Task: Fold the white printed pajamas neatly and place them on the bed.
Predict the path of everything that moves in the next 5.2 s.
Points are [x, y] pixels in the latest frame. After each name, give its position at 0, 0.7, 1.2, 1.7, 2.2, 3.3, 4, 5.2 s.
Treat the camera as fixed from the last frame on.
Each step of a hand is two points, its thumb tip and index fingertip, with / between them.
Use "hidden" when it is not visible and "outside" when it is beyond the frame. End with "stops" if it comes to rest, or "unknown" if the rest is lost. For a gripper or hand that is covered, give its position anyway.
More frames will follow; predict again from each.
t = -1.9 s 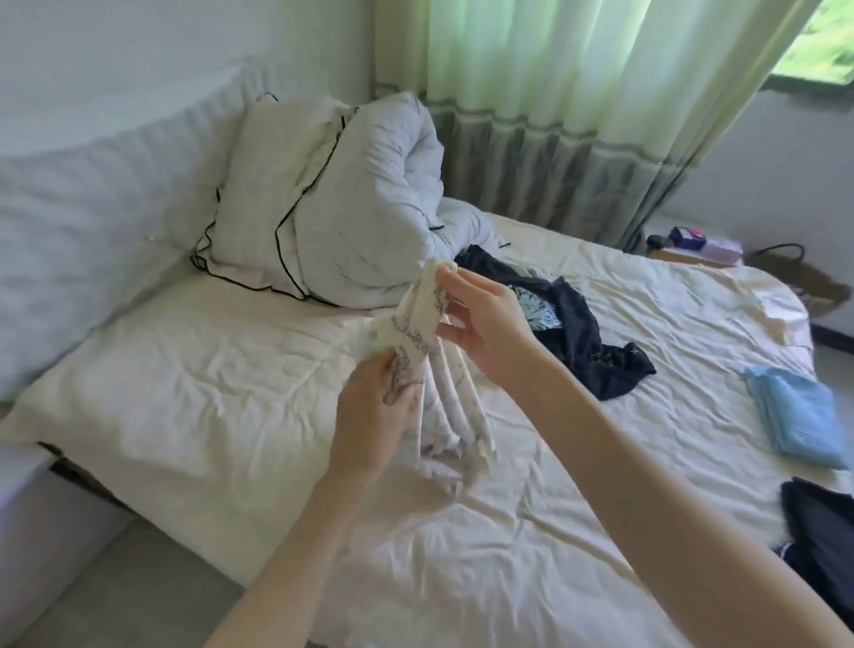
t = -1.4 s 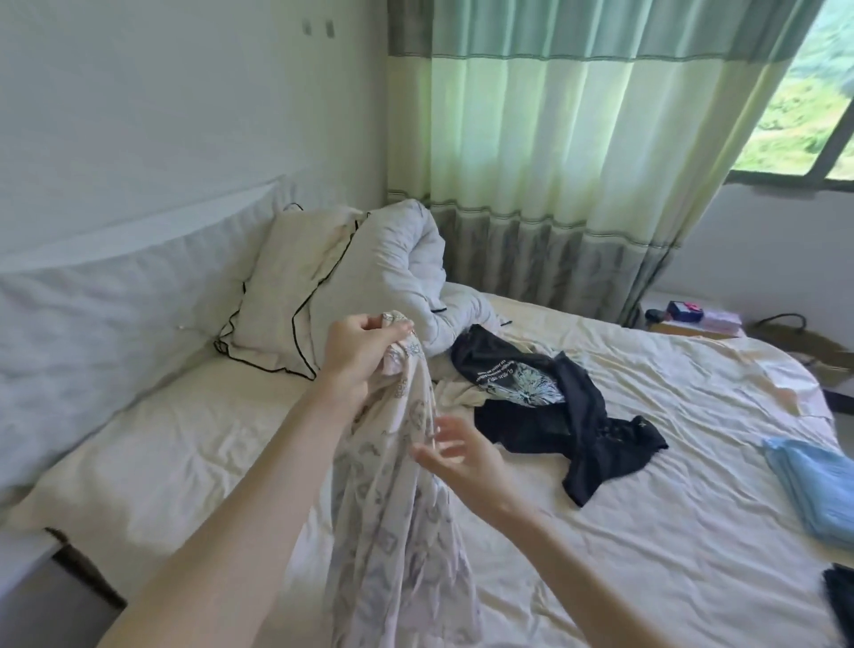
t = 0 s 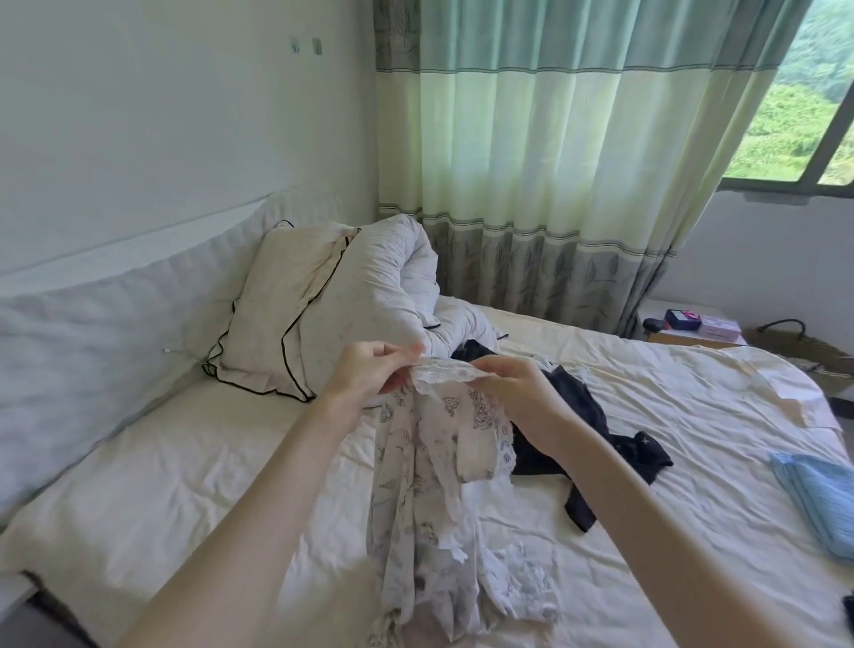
white printed pajama shirt: [438, 501] [435, 519] [433, 538] [425, 552] [416, 560] [425, 547] [433, 478] outside
left hand: [426, 345]/[416, 363] [387, 387]/[390, 394] [359, 431]/[360, 439] [347, 452]/[352, 459] [315, 447]/[328, 458] [375, 489]/[355, 414] [322, 294]/[336, 303] [290, 545]/[326, 474]
right hand: [464, 381]/[455, 381] [473, 384]/[464, 371] [506, 387]/[502, 388] [498, 425]/[485, 416] [480, 437]/[460, 444] [506, 406]/[498, 406] [505, 319]/[506, 313] [629, 470]/[575, 411]

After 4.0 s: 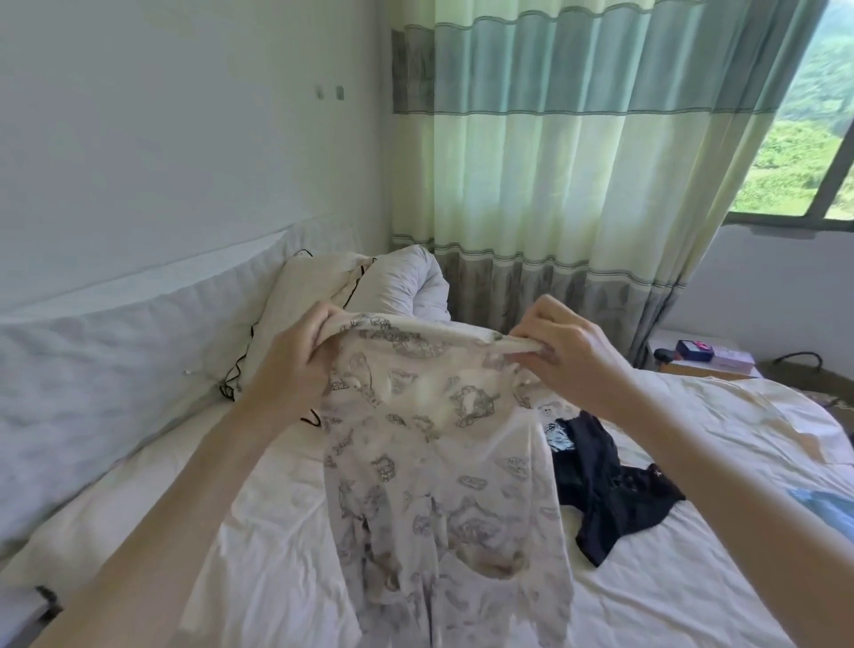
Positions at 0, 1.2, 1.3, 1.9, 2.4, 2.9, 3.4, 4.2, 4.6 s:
white printed pajama shirt: [443, 494] outside outside outside [423, 572] [408, 567] [402, 586] [385, 604] [379, 604]
left hand: [348, 324]/[359, 332] [320, 542]/[352, 481] [314, 527]/[322, 511] [85, 567]/[61, 489] [363, 436]/[354, 437] [368, 466]/[358, 466] [332, 504]/[329, 497] [298, 540]/[290, 544] [279, 538]/[276, 542]
right hand: [510, 349]/[512, 343] [619, 487]/[571, 432] [604, 503]/[571, 467] outside [467, 432]/[479, 433] [436, 464]/[446, 463] [425, 508]/[427, 497] [387, 611]/[395, 582] [388, 608]/[396, 583]

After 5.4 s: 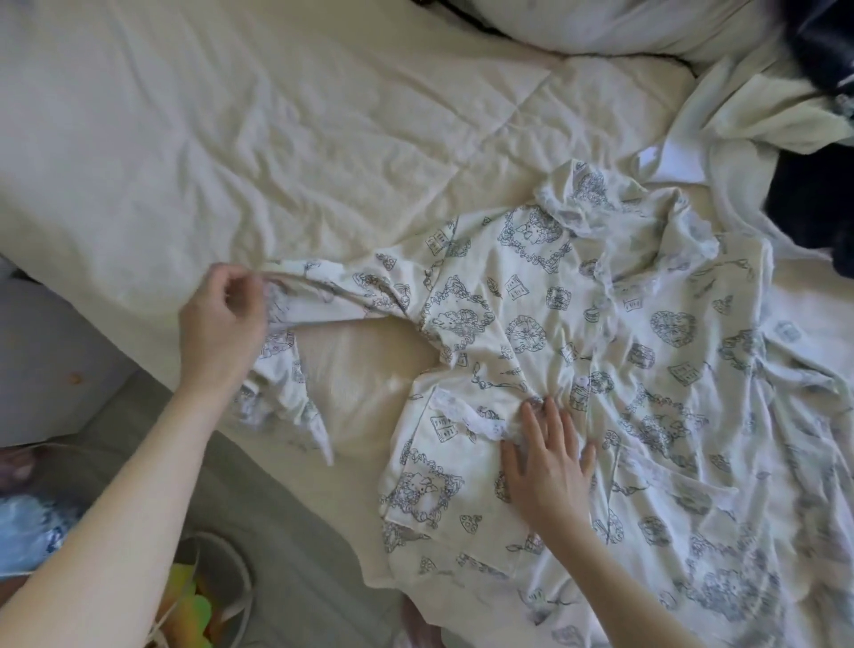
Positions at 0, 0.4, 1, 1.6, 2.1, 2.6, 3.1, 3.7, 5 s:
white printed pajama shirt: [587, 401] [574, 403] [568, 375] [575, 370] [585, 377] [590, 400] [592, 404] [677, 441] [636, 428]
left hand: [254, 273]/[262, 283] [372, 223]/[380, 222] [446, 189]/[440, 200] [351, 238]/[350, 242] [229, 359]/[224, 351] [336, 424]/[323, 383] [235, 403]/[227, 409] [696, 483]/[705, 485] [613, 541]/[627, 514]
right hand: [507, 437]/[527, 397] [528, 321]/[544, 289] [570, 167]/[562, 185] [510, 249]/[519, 213] [438, 430]/[453, 382] [459, 453]/[469, 405] [471, 440]/[472, 413] [717, 551]/[704, 541] [753, 537]/[738, 558]

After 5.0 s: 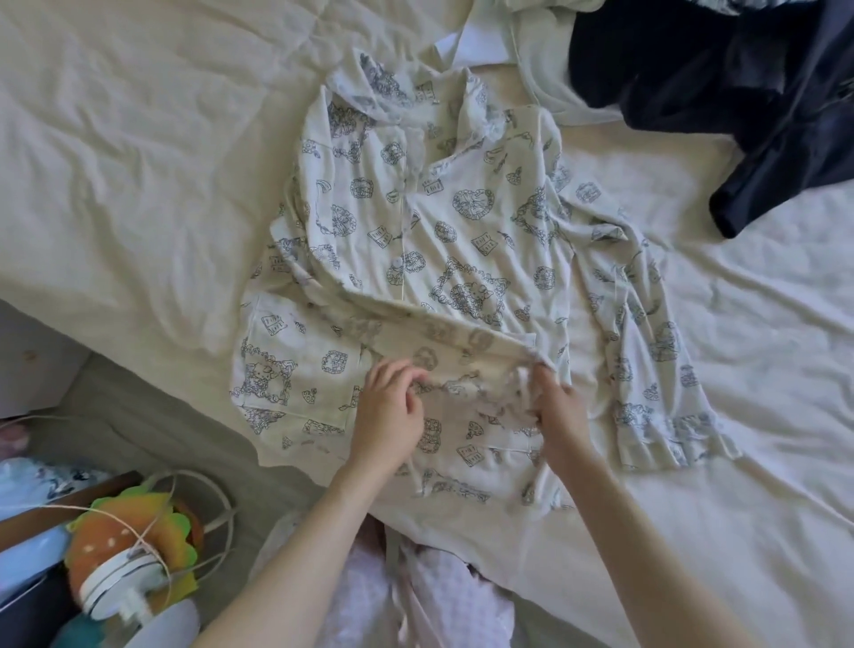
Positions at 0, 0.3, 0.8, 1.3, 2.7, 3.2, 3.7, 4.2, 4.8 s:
white printed pajama shirt: [427, 294] [426, 288] [419, 292] [387, 266] [407, 281] [413, 302] [428, 302] [433, 292] [444, 295]
left hand: [406, 385]/[424, 365] [418, 395]/[429, 361] [275, 276]/[253, 246] [255, 259]/[256, 253] [277, 440]/[266, 429] [258, 481]/[240, 445] [429, 484]/[460, 439] [504, 432]/[513, 390] [508, 360]/[500, 345]
right hand: [532, 367]/[520, 385] [563, 384]/[566, 405] [380, 211]/[399, 200] [337, 134]/[337, 130] [376, 362]/[389, 320] [528, 473]/[564, 442] [607, 475]/[608, 491] [693, 429]/[690, 447] [490, 419]/[473, 393]

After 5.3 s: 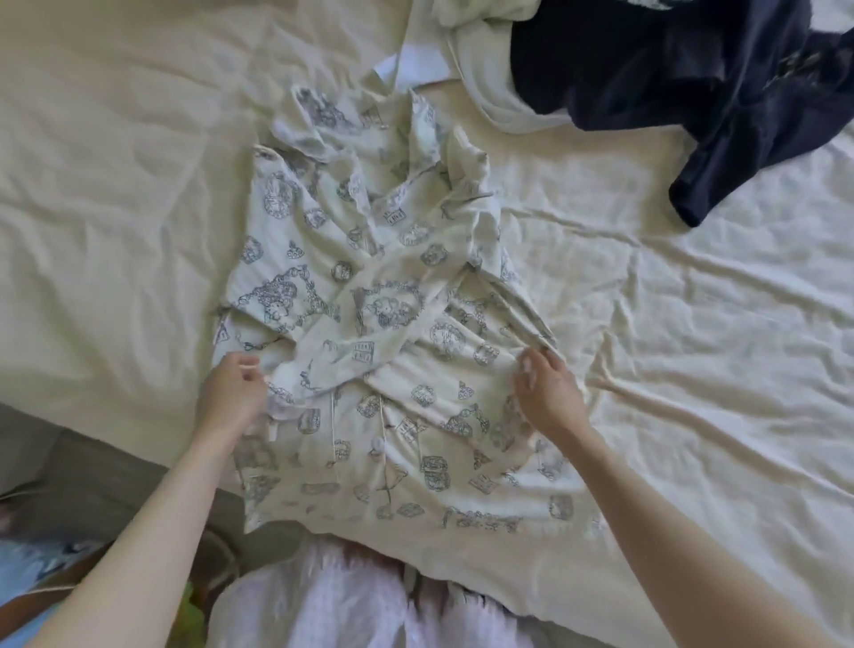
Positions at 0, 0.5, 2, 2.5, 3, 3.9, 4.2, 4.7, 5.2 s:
white printed pajama shirt: [380, 314] [398, 307] [410, 312] [404, 311] [403, 311] [386, 315] [388, 309] [393, 308] [396, 318]
left hand: [250, 369]/[256, 358] [461, 192]/[453, 177] [340, 334]/[331, 331] [321, 352]/[326, 367] [279, 342]/[283, 339] [246, 365]/[245, 362] [238, 339]/[229, 323] [281, 315]/[272, 297] [232, 411]/[231, 423]
right hand: [521, 368]/[525, 345] [495, 253]/[487, 255] [469, 277]/[478, 307] [401, 338]/[398, 342] [354, 339]/[361, 354] [355, 391]/[358, 405] [412, 340]/[431, 321] [405, 360]/[421, 313] [530, 427]/[538, 403]

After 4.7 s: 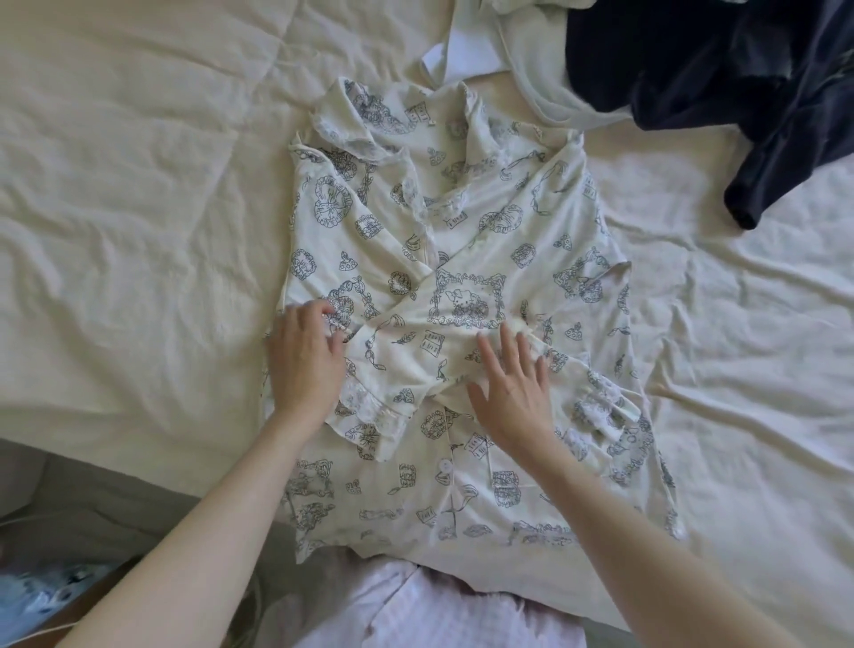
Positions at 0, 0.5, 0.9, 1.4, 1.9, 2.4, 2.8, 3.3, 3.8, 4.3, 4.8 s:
white printed pajama shirt: [456, 321] [456, 330] [463, 350] [491, 424] [531, 533] [549, 517] [490, 369] [462, 289] [454, 282] stops
left hand: [336, 332]/[325, 313] [283, 436]/[281, 448] [324, 544]/[320, 542] outside outside [230, 626]/[231, 612] [206, 346]/[207, 356] [224, 193]/[233, 202] [429, 375]/[426, 342] [265, 389]/[231, 399] [299, 399]/[307, 403]
right hand: [468, 374]/[483, 324] [600, 439]/[604, 413] [628, 487]/[639, 489] [673, 545]/[671, 523] outside/[740, 641] [820, 514]/[813, 512] [759, 299]/[732, 289] [674, 180]/[667, 179] [500, 356]/[493, 321] [601, 334]/[601, 299] [469, 399]/[458, 357]

